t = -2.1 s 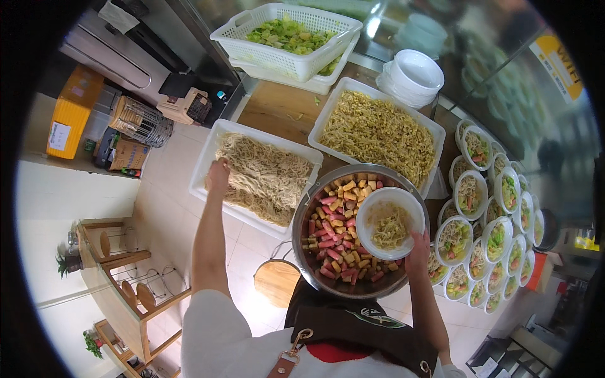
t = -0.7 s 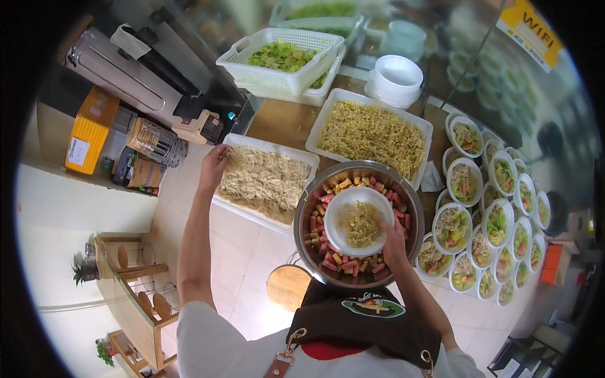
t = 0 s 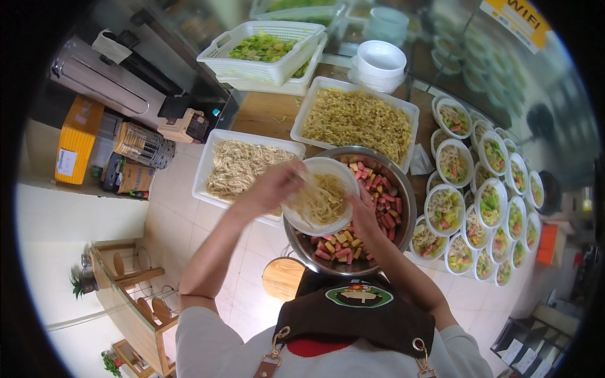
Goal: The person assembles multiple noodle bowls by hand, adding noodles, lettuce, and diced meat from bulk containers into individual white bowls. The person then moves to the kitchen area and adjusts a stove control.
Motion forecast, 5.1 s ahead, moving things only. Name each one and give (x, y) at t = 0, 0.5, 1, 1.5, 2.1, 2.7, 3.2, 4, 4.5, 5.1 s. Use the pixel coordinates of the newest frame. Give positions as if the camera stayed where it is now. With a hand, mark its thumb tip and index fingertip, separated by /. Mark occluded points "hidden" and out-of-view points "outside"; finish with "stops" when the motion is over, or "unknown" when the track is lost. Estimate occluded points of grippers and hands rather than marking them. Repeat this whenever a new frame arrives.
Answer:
white plastic bowl: (320, 197) (327, 195) (336, 166) (355, 183) (348, 169) (358, 167) (382, 205) (360, 195) (386, 217) (402, 232)
handful of pale noodles: (306, 192) (327, 197) (334, 165) (351, 182) (344, 168) hidden hidden hidden hidden hidden
handful of chopped lettuce: hidden hidden hidden (266, 52) (255, 38) (369, 169) (403, 213) (366, 200) (389, 223) (406, 235)
left hand: (301, 188)/(306, 177) (309, 212)/(316, 206) (253, 46)/(254, 40) (272, 53)/(260, 42) (259, 39)/(262, 36) (361, 164)/(371, 144) (396, 212)/(402, 206) (269, 62)/(272, 55) (259, 49)/(258, 51) (394, 219)/(404, 215)
right hand: (348, 194)/(347, 179) (353, 193)/(351, 179) (362, 171)/(367, 158) (372, 188)/(380, 180) (371, 176)/(375, 167) (391, 171)/(382, 162) (416, 211)/(406, 202) (390, 205)/(385, 196) (412, 239)/(407, 233) (433, 243)/(425, 231)

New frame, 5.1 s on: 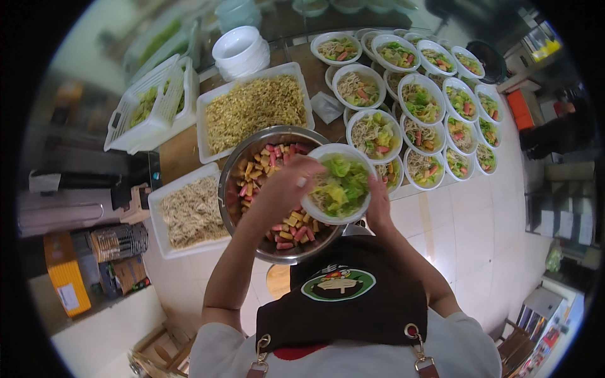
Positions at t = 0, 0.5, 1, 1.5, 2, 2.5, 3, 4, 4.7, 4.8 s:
white plastic bowl: (337, 184) (395, 207) (398, 203) (400, 200) (401, 200) (404, 196) (413, 191) (367, 94) (326, 66) (328, 65)
handful of chopped lettuce: (343, 184) (395, 200) (397, 200) (388, 196) (394, 197) (392, 194) (389, 180) (368, 98) (351, 77) (351, 77)
handful of diced meat and sausage: hidden (282, 194) (299, 185) (303, 185) (328, 194) (384, 192) (401, 201) (370, 109) (345, 80) (346, 81)
left hand: (308, 180)/(315, 170) (291, 201)/(288, 196) (306, 199)/(306, 187) (305, 192)/(304, 186) (334, 202)/(328, 194) (377, 200)/(374, 189) (388, 210)/(392, 197) (290, 219)/(288, 209) (262, 214)/(260, 206) (262, 209)/(261, 202)
right hand: (373, 176)/(362, 169) (421, 197)/(414, 189) (421, 200)/(412, 193) (411, 193)/(404, 186) (417, 196)/(409, 188) (407, 190)/(397, 181) (407, 186)/(396, 178) (394, 117)/(391, 115) (378, 97)/(380, 102) (379, 99)/(379, 100)

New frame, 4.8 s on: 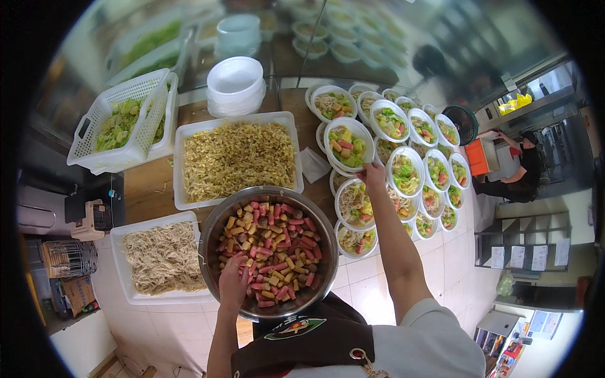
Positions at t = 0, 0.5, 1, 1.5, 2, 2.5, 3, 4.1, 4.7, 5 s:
white plastic bowl: (349, 145) (361, 167) stops
white plastic bowl: (234, 77) (234, 77) (237, 77) (230, 70) (309, 189) (276, 212) (305, 216) (284, 228) (288, 231) (292, 234)
handful of chopped lettuce: (349, 145) (362, 169) stops
handful of diced meat and sausage: (343, 146) (355, 172) stops
handful of yellow bean sprouts: hidden hidden hidden hidden (233, 138) (247, 183) (299, 225) (280, 218) (282, 224) (289, 231)
left hand: (247, 269)/(245, 261) (257, 271)/(254, 264) (252, 279)/(250, 269) (236, 241)/(236, 233) (232, 151)/(240, 139) (244, 195)/(253, 175) (246, 165)/(248, 155) (294, 238)/(298, 230) (289, 238)/(289, 228) (290, 232)/(287, 227)
right hand: (365, 165)/(363, 164) (383, 187)/(380, 189) (254, 75)/(265, 78) (261, 56)/(265, 52) (340, 189)/(337, 183) (303, 202)/(301, 196) (329, 212)/(326, 207) (307, 211)/(305, 205) (309, 215)/(308, 206) (313, 216)/(312, 207)

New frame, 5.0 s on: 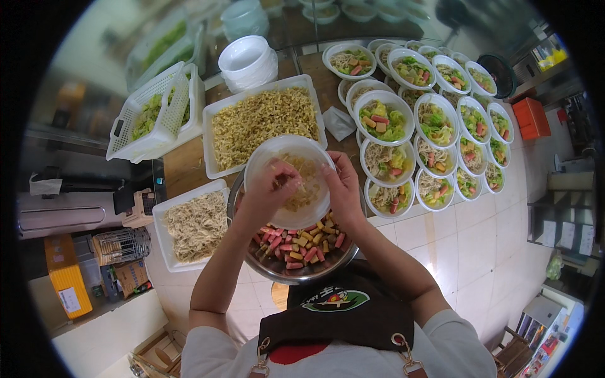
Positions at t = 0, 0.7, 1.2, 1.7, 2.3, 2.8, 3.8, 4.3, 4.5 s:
white plastic bowl: (289, 181) (291, 182) (292, 183) (292, 204) (309, 201) (302, 199) (259, 211) (265, 212) (261, 213)
handful of yellow bean sprouts: (299, 183) (299, 185) (292, 185) (285, 197) (305, 201) (299, 199) (259, 211) hidden hidden
handful of pale noodles: hidden hidden hidden hidden hidden (179, 221) (155, 232) (259, 221) (262, 218)
left hand: (298, 184)/(296, 179) (292, 188)/(292, 185) (270, 174)/(269, 170) (304, 215)/(303, 206) (213, 224)/(208, 222) (190, 222)/(179, 218) (149, 236)/(146, 220) (251, 221)/(254, 204) (262, 221)/(269, 211)
right hand: (323, 167)/(322, 158) (326, 167)/(323, 160) (325, 169)/(324, 161) (324, 189)/(319, 178) (335, 187)/(331, 178) (326, 184)/(323, 175) (283, 189)/(276, 181) (291, 191)/(283, 182) (289, 190)/(281, 182)

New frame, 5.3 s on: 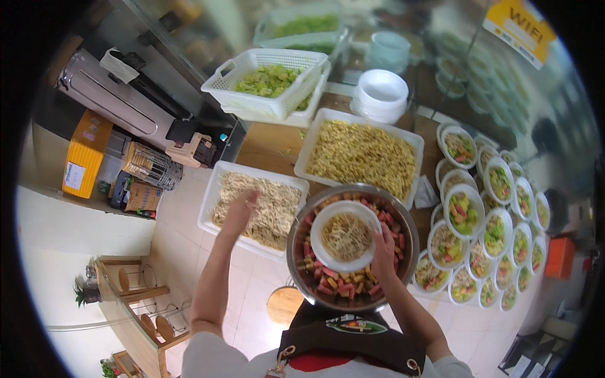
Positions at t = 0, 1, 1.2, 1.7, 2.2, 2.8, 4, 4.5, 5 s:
white plastic bowl: (346, 235) (371, 233) (367, 222) (360, 208) (388, 241) (408, 285) (426, 292) stops
handful of pale noodles: (346, 236) (368, 229) (365, 219) (360, 209) hidden hidden hidden hidden hidden
handful of chopped lettuce: hidden (310, 87) (301, 86) (289, 95) (401, 248) (409, 287) (426, 292) stops
handful of diced meat and sausage: hidden hidden hidden hidden hidden (334, 236) (347, 248) (342, 262) (346, 264)
left hand: (251, 203)/(254, 193) (314, 95)/(314, 85) (307, 92)/(308, 86) (297, 103)/(302, 93) (389, 256)/(397, 235) (340, 240)/(340, 236) (347, 255)/(347, 247) (347, 269)/(350, 267) (351, 267)/(352, 268)
right hand: (377, 232)/(374, 223) (395, 239)/(401, 232) (391, 228)/(399, 218) (390, 208)/(387, 199) (415, 238)/(412, 228) (437, 284)/(435, 274) (452, 294)/(450, 285) stops

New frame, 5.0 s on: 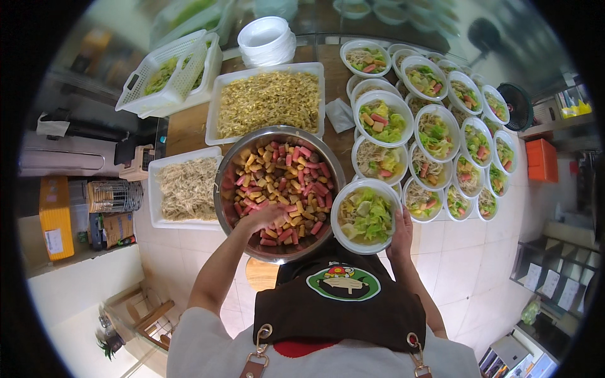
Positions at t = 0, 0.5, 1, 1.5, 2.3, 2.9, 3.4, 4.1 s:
white plastic bowl: (367, 216) (365, 219) (318, 237) (316, 238) (323, 198) (343, 188) (344, 155) (369, 67)
handful of chopped lettuce: (367, 216) (365, 219) (317, 237) (315, 238) (322, 194) (346, 184) (345, 152) (367, 68)
handful of diced meat and sausage: (281, 212) (285, 204) hidden hidden (343, 193) (357, 197) (358, 168) (372, 77)
left hand: (285, 212)/(289, 214) (289, 206)/(293, 207) (305, 214)/(312, 210) (297, 216)/(300, 214) (343, 198)/(344, 189) (352, 192)/(355, 176) (329, 185)/(334, 170) (240, 219)/(240, 208)
right hand: (399, 210)/(394, 201) (398, 212)/(392, 204) (326, 207)/(315, 190) (324, 216)/(317, 208) (352, 184)/(343, 181) (378, 182)/(366, 174) (383, 150)/(373, 142) (387, 77)/(390, 76)

